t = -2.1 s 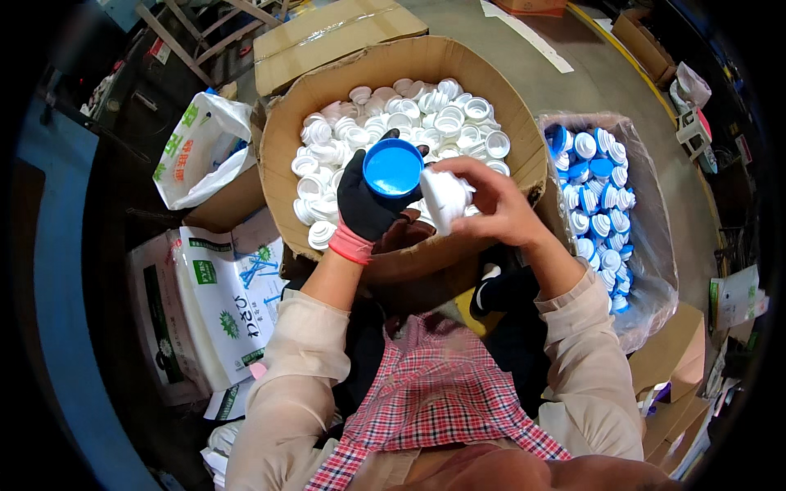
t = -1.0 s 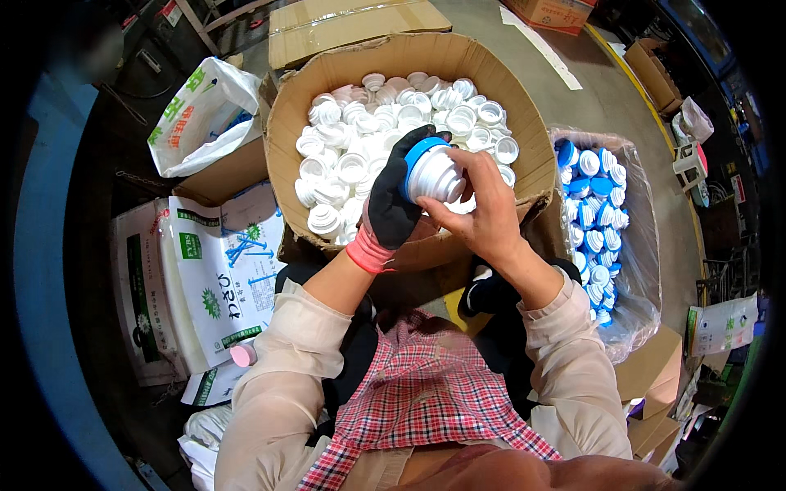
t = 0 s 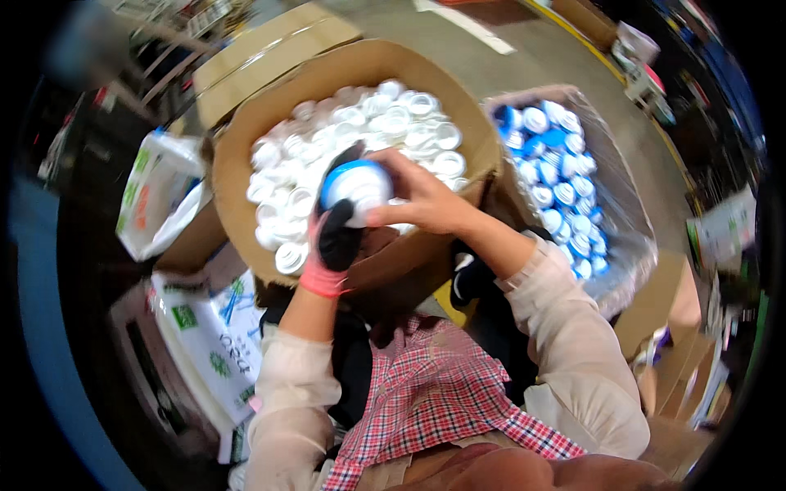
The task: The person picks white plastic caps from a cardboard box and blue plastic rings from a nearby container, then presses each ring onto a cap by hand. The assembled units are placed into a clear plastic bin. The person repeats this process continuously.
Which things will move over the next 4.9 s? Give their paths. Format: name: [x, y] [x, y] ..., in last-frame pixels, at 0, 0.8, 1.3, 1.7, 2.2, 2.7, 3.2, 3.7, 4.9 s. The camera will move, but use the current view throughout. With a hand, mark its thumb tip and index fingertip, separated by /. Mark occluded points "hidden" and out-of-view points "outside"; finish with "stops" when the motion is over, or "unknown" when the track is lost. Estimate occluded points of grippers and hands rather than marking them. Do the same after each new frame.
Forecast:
blue plastic lid ring: [351, 179] [597, 238] [592, 244] hidden hidden hidden hidden hidden hidden
white threaded plastic cap: [361, 193] [594, 249] [591, 255] hidden hidden hidden hidden hidden hidden
left hand: [352, 203]/[350, 165] [401, 224]/[403, 208] [390, 234]/[397, 212] [376, 217]/[378, 194] [427, 261]/[418, 237] [420, 249]/[413, 238] [415, 232]/[405, 225] [410, 237]/[404, 231] [418, 247]/[415, 227]
right hand: [367, 224]/[359, 167] [588, 249]/[600, 249] [593, 254]/[597, 253] [562, 261]/[560, 253] [537, 259]/[535, 251] [423, 240]/[415, 232] [411, 219]/[407, 215] [402, 231]/[396, 224] [414, 230]/[408, 221]

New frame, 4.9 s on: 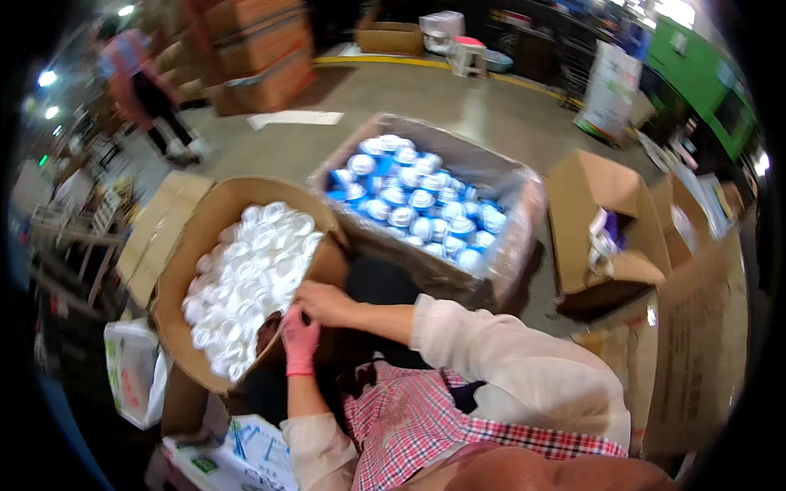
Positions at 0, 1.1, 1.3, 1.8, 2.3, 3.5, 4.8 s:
blue plastic lid ring: hidden hidden hidden hidden [312, 466] [270, 459] [235, 347]
blue plastic lid ring: hidden hidden hidden hidden [260, 446] [260, 446] [273, 355]
left hand: [318, 315]/[307, 301] [301, 316]/[300, 313] [300, 317]/[298, 313] [214, 399]/[200, 390] [259, 477]/[256, 479] [281, 454]/[265, 463] [248, 353]/[231, 332]
right hand: [304, 304]/[300, 300] [294, 316]/[288, 306] [291, 317]/[286, 308] [296, 318]/[293, 314] [327, 297]/[323, 293] [318, 323]/[308, 319] [285, 329]/[279, 326]

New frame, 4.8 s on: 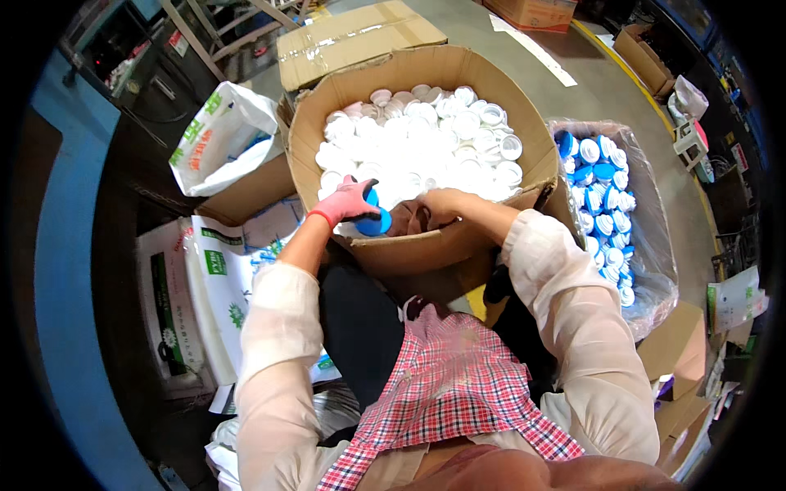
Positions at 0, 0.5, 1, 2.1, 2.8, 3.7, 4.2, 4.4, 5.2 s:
blue plastic lid ring: [370, 199] [407, 155] [442, 150] [377, 203] [431, 156] [396, 137] [416, 147] [436, 154] [443, 154]
blue plastic lid ring: [375, 222] [408, 220] [446, 217] stops
brown cloth rag: [410, 218] [454, 168] [456, 169] [461, 168] [459, 167] [427, 214] stops
left hand: [376, 214]/[372, 180] [395, 145]/[409, 135] [439, 152]/[451, 156] [381, 197]/[366, 176] [435, 164]/[435, 148] [351, 121]/[406, 114] [373, 125]/[427, 120] [413, 138]/[441, 129] [461, 163]/[455, 134]
right hand: [429, 220]/[423, 211] [458, 169]/[455, 156] [458, 174]/[452, 158] [452, 158]/[455, 144] [457, 175]/[456, 161] [525, 188]/[523, 186] [491, 172]/[483, 162] [483, 146]/[479, 123] [467, 185]/[467, 138]

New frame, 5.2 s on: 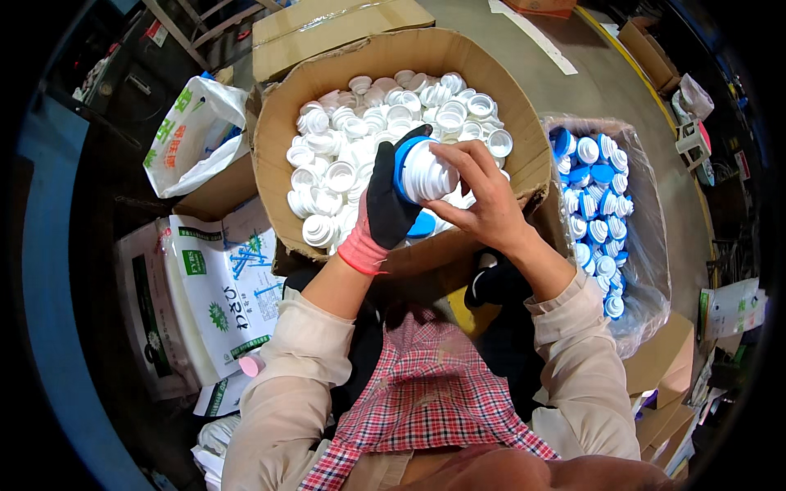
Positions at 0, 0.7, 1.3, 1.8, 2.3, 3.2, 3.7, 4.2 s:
blue plastic lid ring: [409, 164] [407, 157] [446, 150] [442, 154] [428, 155] hidden hidden hidden
white threaded plastic cap: [430, 172] [425, 171] [445, 158] [441, 159] [427, 172] hidden hidden hidden
left hand: [428, 177]/[423, 141] [427, 181]/[423, 143] [428, 162]/[429, 157] [423, 170]/[427, 158] [432, 177]/[419, 158] [425, 166]/[427, 159] [423, 161]/[423, 154] [367, 137]/[374, 132]
right hand: [434, 205]/[434, 150] [427, 207]/[439, 132] [444, 186]/[456, 133] [448, 166]/[454, 136] [448, 166]/[441, 157] [626, 296]/[625, 300] [605, 265]/[606, 262] [426, 233]/[428, 213]

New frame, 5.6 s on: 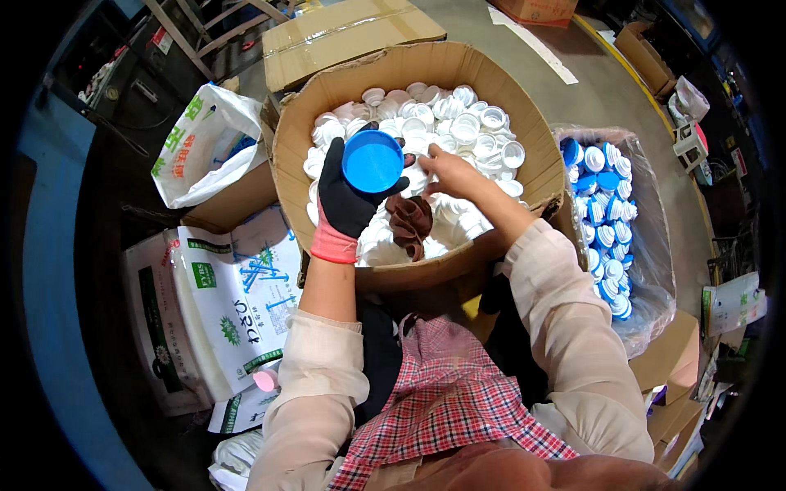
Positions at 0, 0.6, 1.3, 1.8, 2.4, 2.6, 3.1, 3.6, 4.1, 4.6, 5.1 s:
blue plastic lid ring: [372, 161] [403, 157] [402, 150] [389, 161] [426, 172] [429, 172] [431, 171] [431, 166] [461, 168] stops
white threaded plastic cap: hidden [483, 151] [500, 130] [474, 147] [464, 172] [458, 176] [449, 179] [448, 177] [458, 186] [444, 175] [453, 188]
left hand: [329, 143]/[376, 129] [394, 166]/[390, 135] [376, 130]/[408, 133] [399, 186]/[379, 147] [448, 194]/[433, 154] [445, 188]/[440, 153] [462, 198]/[444, 153] [451, 194]/[441, 162] [446, 200]/[440, 169] [422, 166]/[431, 159] [468, 204]/[442, 162]
right hand: [427, 191]/[428, 173] [486, 182]/[495, 127] [509, 152]/[494, 115] [493, 143]/[475, 119] [472, 206]/[475, 148] [468, 207]/[470, 156] [472, 206]/[451, 172] [465, 211]/[458, 162] [473, 186]/[469, 160] [493, 156]/[473, 159] [472, 173]/[462, 175]

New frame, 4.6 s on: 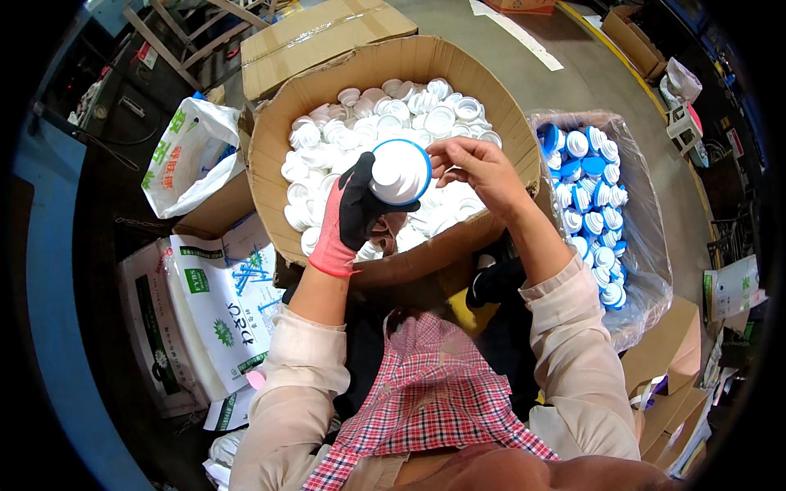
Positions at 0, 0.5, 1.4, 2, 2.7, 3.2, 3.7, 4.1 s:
blue plastic lid ring: [404, 169] [406, 166] [378, 171] [403, 156] [397, 163] [612, 246] hidden hidden
white threaded plastic cap: [398, 172] [409, 184] [376, 185] [401, 175] [395, 178] [604, 246] hidden hidden
left hand: [372, 165]/[386, 157] [424, 199]/[398, 159] [386, 193]/[362, 156] [391, 182]/[374, 158] [408, 203]/[379, 153] [423, 199]/[421, 173] [423, 209]/[425, 192] [389, 187]/[387, 166]
right hand: [446, 148]/[428, 153] [426, 168]/[419, 170] [384, 173]/[389, 171] [414, 155]/[403, 155] [409, 192]/[406, 157] [599, 257]/[615, 246] [609, 305]/[617, 294] [546, 255]/[549, 242]

